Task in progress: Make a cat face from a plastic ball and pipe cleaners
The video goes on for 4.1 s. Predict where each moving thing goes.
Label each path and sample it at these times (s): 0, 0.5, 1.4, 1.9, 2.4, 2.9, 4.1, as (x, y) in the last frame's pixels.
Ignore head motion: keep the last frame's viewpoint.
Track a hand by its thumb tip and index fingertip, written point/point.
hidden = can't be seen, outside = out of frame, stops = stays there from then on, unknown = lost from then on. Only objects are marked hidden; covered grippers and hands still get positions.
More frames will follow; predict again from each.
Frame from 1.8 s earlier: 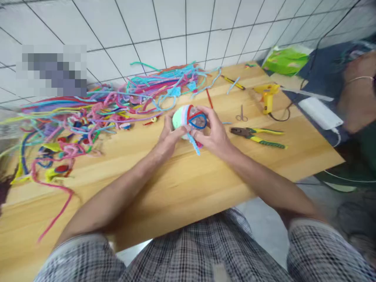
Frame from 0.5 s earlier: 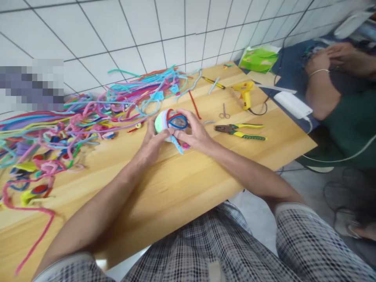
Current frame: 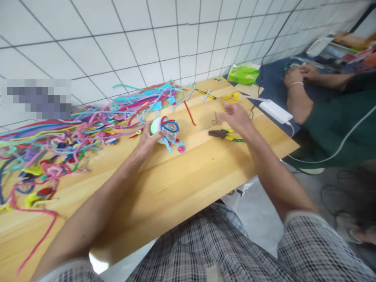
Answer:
plastic ball wrapped in pipe cleaners: (164, 129) (162, 130) (160, 130) (161, 131) (166, 134) (167, 134) (170, 135)
left hand: (164, 132)/(159, 123) (156, 124)/(160, 122) (151, 118)/(164, 122) (153, 119)/(166, 122) (155, 118)/(169, 124) (159, 123)/(167, 126) unknown
right hand: (215, 114)/(219, 108) (223, 109)/(227, 103) (172, 147)/(163, 131) (171, 146)/(165, 134) (176, 139)/(174, 125) (180, 139)/(174, 125) (176, 143)/(175, 127)

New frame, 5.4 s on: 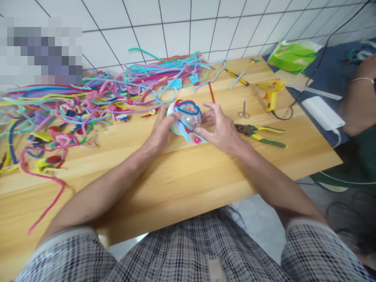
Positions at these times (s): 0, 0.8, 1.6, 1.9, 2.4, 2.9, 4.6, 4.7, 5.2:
plastic ball wrapped in pipe cleaners: (184, 118) (172, 115) (179, 117) (179, 118) (180, 118) (183, 117) (184, 120) (184, 121) (188, 125)
right hand: (191, 130)/(198, 105) (199, 123)/(192, 112) (195, 129)/(191, 120) (195, 128)/(193, 121) (195, 129)/(192, 123) (200, 125)/(194, 125) (196, 130)/(195, 126) (196, 130)/(194, 123) (197, 130)/(188, 122)

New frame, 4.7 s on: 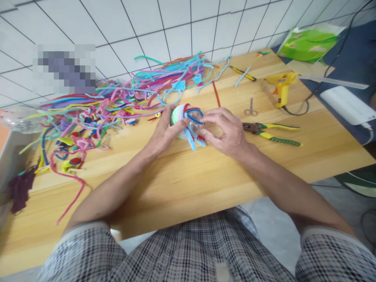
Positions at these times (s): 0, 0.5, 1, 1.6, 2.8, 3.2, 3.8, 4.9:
yellow hot glue gun: (282, 83) (282, 83) (282, 83) (282, 83) (282, 83) (282, 83) (251, 100) (223, 133)
left hand: (187, 118)/(181, 109) (195, 130)/(186, 114) (194, 129)/(185, 109) (194, 131)/(186, 112) (193, 135)/(186, 111) (194, 131)/(187, 109) (195, 131)/(190, 122) (194, 134)/(188, 124)
right hand: (199, 131)/(197, 124) (201, 131)/(191, 123) (199, 132)/(188, 122) (198, 134)/(188, 120) (244, 106)/(248, 103) (254, 90)/(265, 92) (228, 116)/(235, 111) (218, 135)/(221, 137)

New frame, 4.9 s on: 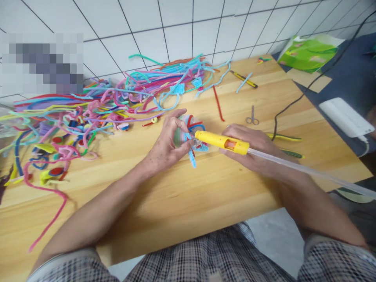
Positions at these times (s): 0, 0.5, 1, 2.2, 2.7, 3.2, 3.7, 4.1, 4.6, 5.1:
right hand: (220, 147)/(224, 149) (220, 148)/(224, 149) (220, 147)/(224, 148) (219, 148)/(226, 150) (220, 149)/(226, 150) (219, 148)/(226, 151) (220, 148)/(226, 150) (221, 148)/(227, 150) (221, 149)/(228, 151) (223, 149)/(231, 151)

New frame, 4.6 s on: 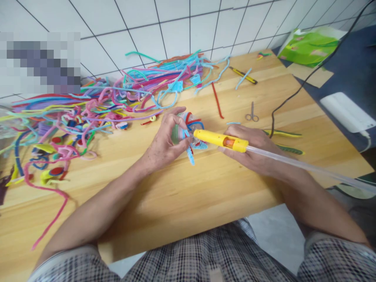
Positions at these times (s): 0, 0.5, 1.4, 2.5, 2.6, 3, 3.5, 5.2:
yellow hot glue gun: (223, 141) (224, 141) hidden (277, 96) stops
left hand: (193, 141)/(186, 130) (194, 140)/(186, 129) (190, 136)/(183, 124) (188, 133)/(181, 122) (187, 132)/(181, 122) (178, 126)/(181, 122) (179, 123)/(177, 120) (178, 120)/(175, 119)

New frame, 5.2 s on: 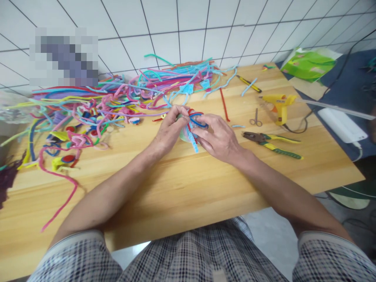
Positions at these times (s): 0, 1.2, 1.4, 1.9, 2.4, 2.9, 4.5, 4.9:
plastic ball wrapped in pipe cleaners: (192, 126) (192, 127) (192, 127) (191, 125) (192, 125) (194, 127) (193, 126) (187, 119)
left hand: (189, 119)/(186, 118) (192, 119)/(186, 116) (189, 119)/(186, 114) (184, 114)/(184, 110) (186, 114)/(185, 110) (191, 121)/(189, 111) (186, 113)/(185, 110) (180, 100)/(191, 111)
right hand: (198, 136)/(187, 132) (196, 134)/(193, 123) (194, 133)/(192, 118) (197, 133)/(202, 112) (194, 137)/(197, 113) (195, 135)/(199, 115) (194, 132)/(198, 114) (208, 125)/(200, 108)

